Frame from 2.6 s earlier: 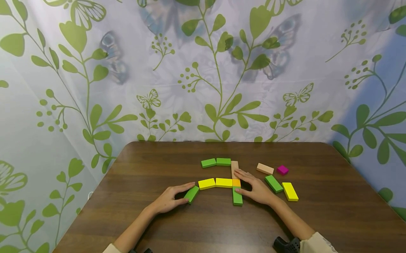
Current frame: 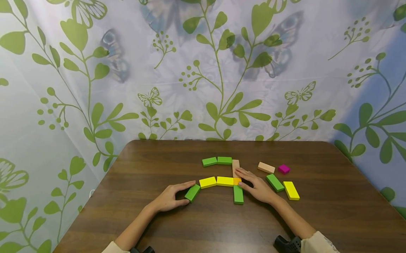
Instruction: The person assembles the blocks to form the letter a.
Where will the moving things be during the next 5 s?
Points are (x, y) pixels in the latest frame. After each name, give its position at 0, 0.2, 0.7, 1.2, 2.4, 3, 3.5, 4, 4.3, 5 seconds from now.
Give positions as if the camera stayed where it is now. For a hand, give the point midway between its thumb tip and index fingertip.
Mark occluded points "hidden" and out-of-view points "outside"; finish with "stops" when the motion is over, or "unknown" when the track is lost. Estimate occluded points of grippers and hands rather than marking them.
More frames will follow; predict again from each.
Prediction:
natural wood block: (266, 167) (266, 167) (266, 167) (266, 167) (266, 167) (264, 167) (264, 165) (233, 172) (214, 197) (205, 210)
right hand: (240, 179) (241, 177) (241, 177) (241, 177) (257, 163) (265, 166) (265, 164) (235, 173) (214, 197) (204, 211)

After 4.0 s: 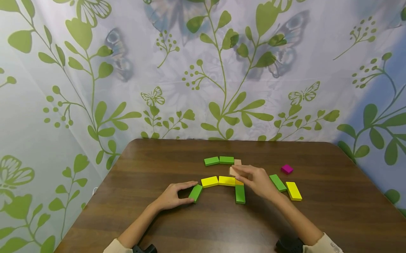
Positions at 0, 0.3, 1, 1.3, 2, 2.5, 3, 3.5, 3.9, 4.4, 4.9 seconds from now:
natural wood block: (236, 172) (216, 196) (208, 209) (208, 209) (204, 210) stops
right hand: (237, 173) (216, 197) (206, 211) (212, 209) (210, 213) stops

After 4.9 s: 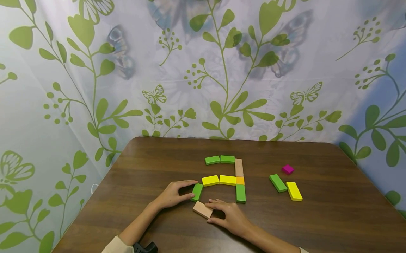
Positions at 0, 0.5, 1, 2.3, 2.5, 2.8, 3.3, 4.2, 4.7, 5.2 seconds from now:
green wooden block: (278, 183) (278, 183) (278, 183) (278, 183) (277, 182) (278, 183) (276, 182) (235, 206) (227, 216) (227, 217)

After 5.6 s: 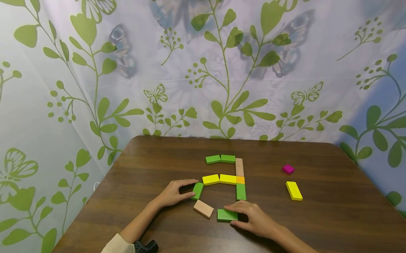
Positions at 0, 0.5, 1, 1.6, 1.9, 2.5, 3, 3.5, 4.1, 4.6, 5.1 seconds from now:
yellow wooden block: (294, 190) (294, 190) (294, 190) (294, 190) (294, 190) (294, 190) (294, 190) (294, 190) (294, 190) (291, 190) (273, 194)

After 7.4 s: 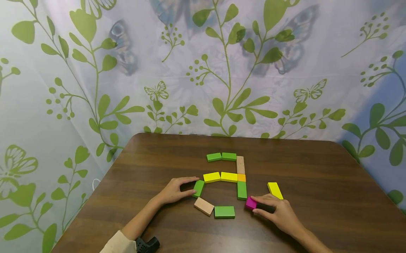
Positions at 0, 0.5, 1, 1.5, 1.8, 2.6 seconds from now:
small magenta block: (251, 203) (248, 209) (247, 209) (243, 207) (241, 206) (239, 205)
right hand: (256, 205) (253, 212) (253, 211) (248, 209) (246, 209) (245, 208)

